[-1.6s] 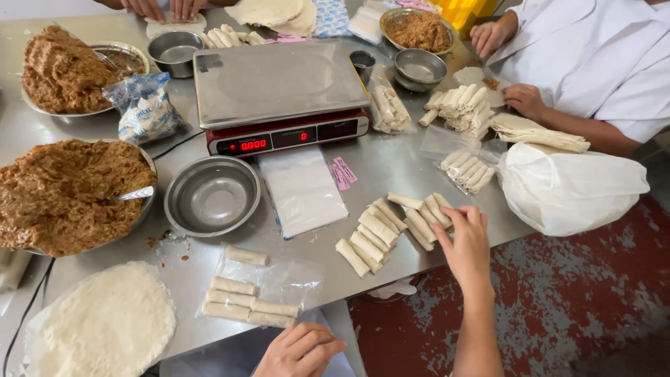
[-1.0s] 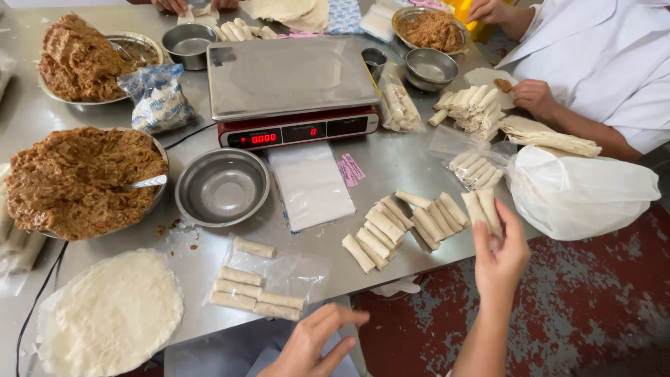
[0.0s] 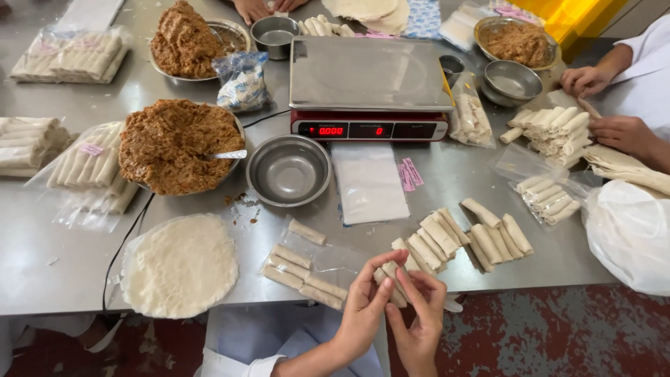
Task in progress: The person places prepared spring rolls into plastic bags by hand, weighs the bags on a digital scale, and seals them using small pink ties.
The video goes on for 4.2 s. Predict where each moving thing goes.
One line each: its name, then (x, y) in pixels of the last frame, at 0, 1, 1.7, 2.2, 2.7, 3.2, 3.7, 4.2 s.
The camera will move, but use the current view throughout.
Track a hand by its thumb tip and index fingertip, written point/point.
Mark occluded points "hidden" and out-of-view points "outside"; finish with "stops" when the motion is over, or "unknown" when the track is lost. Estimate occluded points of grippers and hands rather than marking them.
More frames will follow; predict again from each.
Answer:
pair of spring rolls: (393, 281) (333, 255) (318, 254) (305, 246) (299, 244) stops
spring roll: hidden hidden hidden hidden hidden (516, 230) (526, 226) (539, 229)
left hand: (392, 277)/(401, 254) (315, 230)/(327, 221) (276, 233)/(280, 214) (273, 245)/(277, 220) (271, 245)/(277, 221) (276, 247)/(280, 219) (295, 257)/(302, 239) (301, 259)/(310, 243)
right hand: (390, 300)/(401, 271) (330, 270)/(339, 245) (339, 275)/(336, 245) (334, 269)/(322, 246) (331, 264)/(316, 247) (484, 263)/(480, 245) (534, 233)/(534, 232) (538, 242)/(548, 238)

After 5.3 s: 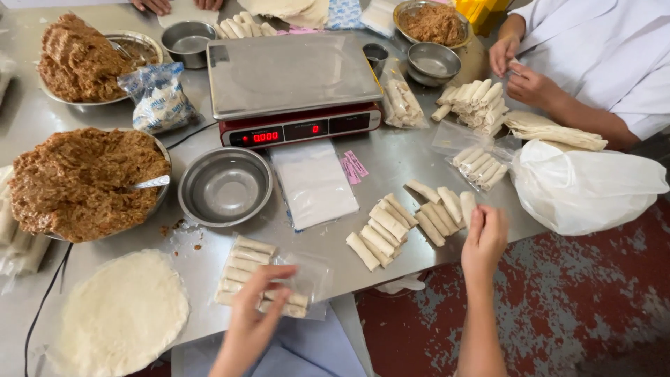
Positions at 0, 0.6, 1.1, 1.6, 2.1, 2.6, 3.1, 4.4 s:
spring roll: (468, 208) (374, 288) (370, 299) (329, 289) (302, 285) (276, 300) (276, 293) (278, 295)
spring roll: hidden (429, 227) (431, 227) (372, 265) (317, 274) (297, 284) stops
left hand: (287, 289)/(295, 272) (365, 275)/(379, 270) (365, 294)/(379, 277) (332, 290)/(334, 271) (314, 288)/(308, 266) (273, 283)/(286, 248) (279, 275)/(283, 245) (290, 281)/(288, 249)
right hand: (479, 211)/(474, 212) (431, 241)/(432, 229) (426, 242)/(431, 222) (377, 278)/(379, 256) (311, 299)/(320, 262) (312, 297)/(304, 272) (438, 233)/(445, 221) (452, 202)/(457, 191)

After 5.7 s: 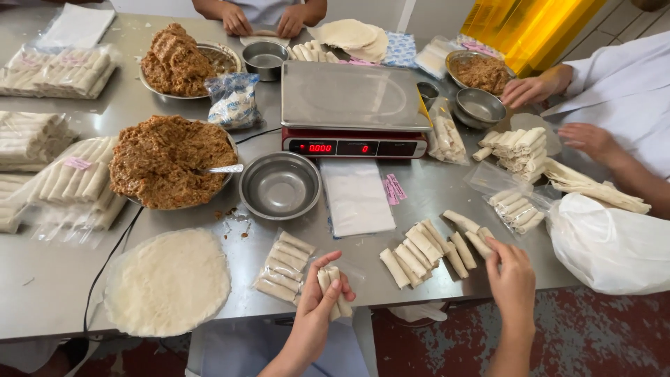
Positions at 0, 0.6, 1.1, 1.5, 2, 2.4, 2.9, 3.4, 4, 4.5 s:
clear plastic bag of spring rolls: (290, 269) (290, 269) (290, 269) (290, 269) (290, 269) (290, 269) (301, 287) (299, 282) (297, 280) (295, 272)
spring roll: (326, 288) (320, 287) (317, 290) (329, 292) (349, 313) (382, 320) (339, 293) hidden hidden hidden
spring roll: (338, 289) (332, 287) (330, 289) (341, 290) (354, 304) (387, 311) (344, 284) hidden hidden hidden
spring roll: hidden hidden (411, 250) (351, 284) (360, 294) (392, 303) (348, 275) (333, 271) hidden hidden
left hand: (337, 278)/(338, 254) (329, 276)/(332, 253) (330, 280)/(327, 254) (339, 284)/(339, 257) (342, 325)/(343, 272) (275, 279)/(285, 261) (295, 275)/(301, 262) (291, 283)/(293, 266) (292, 288)/(294, 268) (336, 317)/(326, 269)
right hand: (494, 254)/(487, 241) (484, 261)/(485, 250) (413, 270)/(411, 256) (362, 292)/(356, 277) (348, 321)/(359, 284) (378, 316)/(388, 295) (341, 297)/(348, 263) (333, 295)/(331, 263) (333, 286)/(323, 266) (333, 290)/(327, 255)

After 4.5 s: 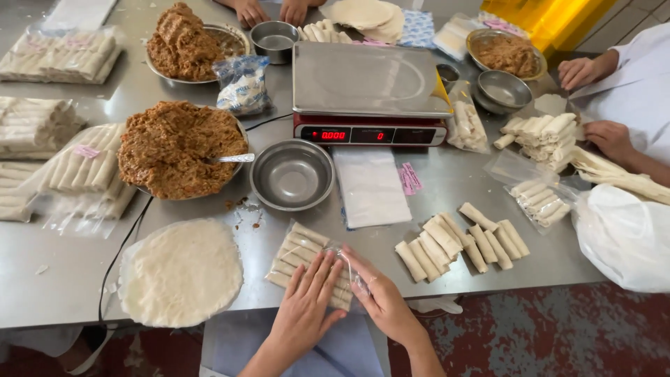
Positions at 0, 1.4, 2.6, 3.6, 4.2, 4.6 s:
clear plastic bag of spring rolls: (311, 267) (317, 272) (326, 276) stops
spring roll: (441, 239) (436, 246) (369, 272) (343, 267) (341, 259) (341, 260)
left hand: (351, 310)/(342, 262) (327, 301)/(329, 271) (382, 244)/(374, 265) (390, 250)/(393, 252) (295, 263)/(296, 238) (284, 263)/(286, 238)
right hand: (349, 284)/(343, 248) (436, 253)/(441, 239) (372, 274)/(372, 264) (373, 290)/(361, 269) (367, 294)/(361, 267) (396, 284)/(388, 273)

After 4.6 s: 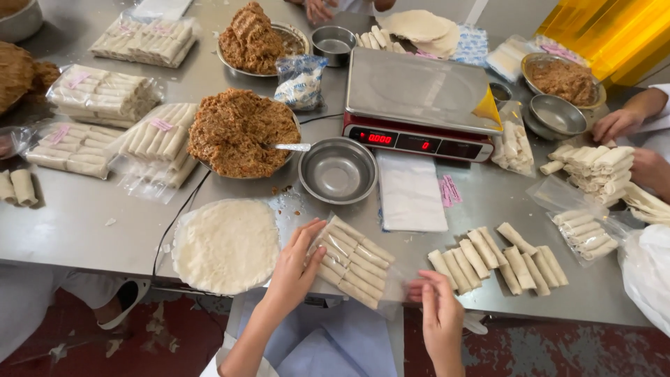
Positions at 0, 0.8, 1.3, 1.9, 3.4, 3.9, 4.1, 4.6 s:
clear plastic bag of spring rolls: (356, 264) (424, 119) (391, 91) (354, 253) stops
left hand: (322, 247)/(326, 224) (316, 239)/(325, 233) (318, 241)/(326, 236) (319, 243)/(327, 238) (298, 253)/(308, 246) (307, 257)/(318, 253) (335, 251)/(346, 248) (387, 243)/(389, 241)
right hand: (425, 287)/(417, 275) (445, 78)/(441, 74) (432, 111)/(425, 110) (439, 124)/(433, 120) (455, 193)/(462, 191) (461, 194)/(464, 187) (456, 195)/(461, 192) (466, 198)/(467, 193)

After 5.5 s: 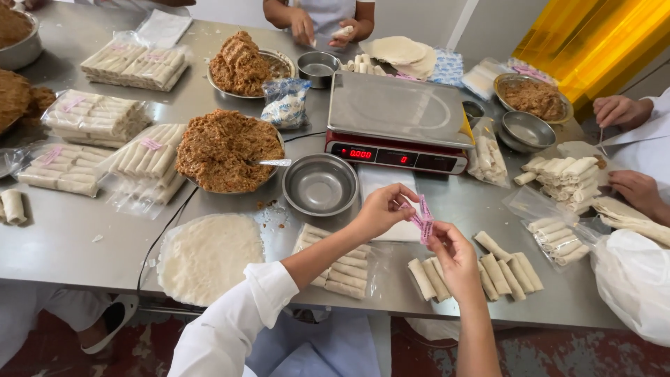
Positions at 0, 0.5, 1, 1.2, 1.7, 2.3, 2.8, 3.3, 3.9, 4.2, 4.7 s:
clear plastic bag of spring rolls: (335, 265) (335, 265) (335, 265) (335, 265) (332, 274) (334, 266) (318, 264) (120, 142) (131, 144) stops
small pink label: (426, 231) (460, 243) (448, 251) (430, 254) (366, 275) (343, 260) (325, 260) (225, 202) (127, 144) stops
bunch of pink labels: (418, 213) (435, 213) (429, 211) stops
left hand: (414, 213)/(417, 199) (431, 205)/(438, 201) (451, 197)/(446, 198) (434, 245)/(420, 239) (390, 270)/(383, 271) (344, 296)/(343, 258) (260, 311)/(269, 287) (164, 326)/(176, 315) (144, 278)/(147, 268) (187, 256)/(175, 251) (171, 243)/(171, 233)
right hand: (430, 236)/(425, 223) (460, 240)/(460, 237) (452, 252)/(454, 245) (438, 259)/(436, 265) (390, 297)/(368, 272) (368, 279)/(352, 256) (364, 254)/(331, 253) (120, 97)/(118, 103) (193, 257)/(199, 259) (239, 293)/(229, 281) (210, 312)/(206, 285)

